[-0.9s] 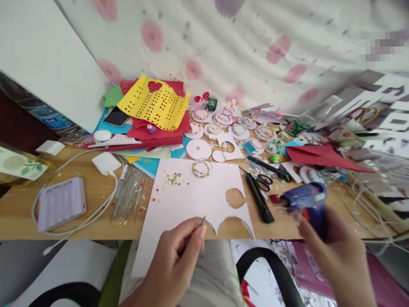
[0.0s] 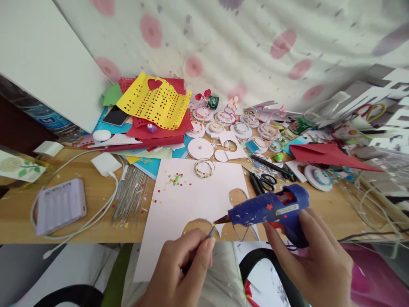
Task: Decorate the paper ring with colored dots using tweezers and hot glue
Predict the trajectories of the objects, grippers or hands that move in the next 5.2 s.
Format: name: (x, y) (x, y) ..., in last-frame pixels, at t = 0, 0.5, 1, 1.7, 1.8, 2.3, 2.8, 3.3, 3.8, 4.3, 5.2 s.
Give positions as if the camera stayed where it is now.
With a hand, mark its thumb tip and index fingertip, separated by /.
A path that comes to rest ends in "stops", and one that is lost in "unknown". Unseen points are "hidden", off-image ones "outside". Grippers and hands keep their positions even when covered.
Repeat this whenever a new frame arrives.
purple tweezers: (208, 238) (208, 237) (208, 238) (208, 236) (208, 237) (205, 226) (195, 241) (208, 230) (219, 233) (236, 193) (220, 189)
blue hot glue gun: (275, 209) (276, 209) (276, 210) (283, 209) (285, 209) (257, 198) (357, 200) (331, 207) (331, 211) stops
yellow paper dot: (213, 224) (214, 224) (213, 224) (214, 224) (214, 224) (209, 214) (202, 202) (212, 191) (215, 192) (231, 178) (210, 178)
left hand: (215, 237)/(204, 272) (215, 236)/(204, 271) (214, 236)/(203, 271) (214, 235)/(203, 272) (214, 235)/(203, 271) (211, 222)/(204, 250) (206, 212)/(205, 237) (211, 200)/(207, 222) (215, 201)/(208, 232) (210, 182)/(217, 190) (201, 175)/(204, 178)
right hand: (268, 222)/(279, 216) (268, 221)/(281, 219) (267, 222)/(282, 219) (270, 223)/(286, 220) (271, 223)/(288, 221) (250, 220)/(262, 213) (339, 204)/(343, 214) (325, 203)/(339, 212) (228, 234)/(205, 256) (236, 194)/(232, 210) (219, 188)/(221, 202)

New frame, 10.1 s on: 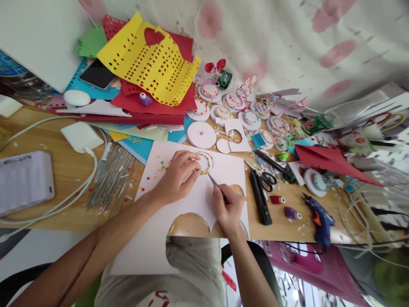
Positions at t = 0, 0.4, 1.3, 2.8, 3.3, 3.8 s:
purple tweezers: (217, 187) (217, 187) (224, 186) (206, 197) (200, 190) (205, 194)
right hand: (216, 188)/(219, 204) (216, 188)/(219, 204) (223, 187)/(220, 201) (203, 197)/(202, 189) (195, 188)/(191, 184) (200, 193)/(195, 188)

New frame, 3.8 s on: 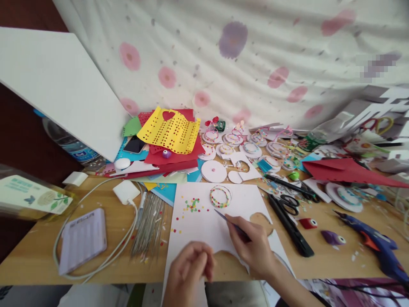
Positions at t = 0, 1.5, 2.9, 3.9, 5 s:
purple tweezers: (233, 225) (222, 230) (230, 250) (236, 235) (217, 264)
red paper dot: hidden (200, 217) (198, 234) (217, 219) (211, 219)
left hand: (206, 244)/(209, 250) (190, 227)/(190, 222) (198, 232)/(199, 245) (190, 209)/(194, 207) (215, 234)/(219, 250)
right hand: (228, 225)/(222, 220) (219, 229)/(211, 227) (221, 247)/(217, 255) (239, 236)/(234, 240) unknown

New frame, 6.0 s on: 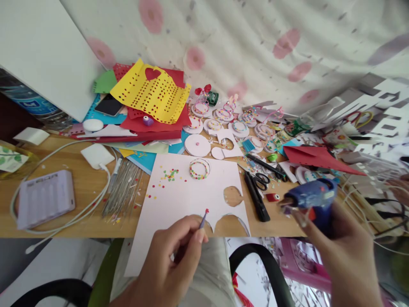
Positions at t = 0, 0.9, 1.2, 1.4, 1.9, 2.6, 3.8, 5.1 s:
purple tweezers: (200, 229) (207, 234) (208, 234) (208, 234) (208, 234) (209, 234) (205, 230) (203, 229)
blue hot glue gun: (314, 200) (281, 206) (282, 206) (281, 206) (283, 207) (282, 208) (274, 208) (315, 210)
red paper dot: (207, 211) (214, 217) (214, 217) (215, 217) (216, 218) (216, 217) (213, 212) (214, 190)
left hand: (203, 230)/(205, 248) (207, 236)/(208, 257) (210, 234)/(211, 257) (210, 237)/(212, 261) (210, 236)/(212, 259) (210, 237)/(210, 259) (207, 229)/(206, 252) (211, 207)/(205, 215)
right hand: (284, 212)/(297, 212) (265, 217)/(280, 221) (266, 217)/(282, 224) (267, 218)/(285, 227) (268, 219)/(287, 230) (269, 219)/(284, 226) (265, 221)/(276, 227) (275, 220)/(268, 223)

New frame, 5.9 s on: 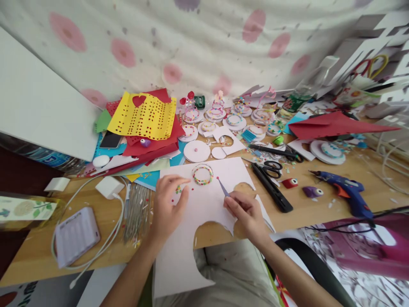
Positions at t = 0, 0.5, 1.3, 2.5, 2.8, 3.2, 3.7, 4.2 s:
red paper dot: (217, 177) (210, 180) (212, 182) (212, 182) (212, 182) (211, 182) (210, 181) (208, 182)
left hand: (189, 186)/(193, 181) (211, 190)/(202, 160) (209, 186)/(205, 166) (208, 183)/(206, 166) stops

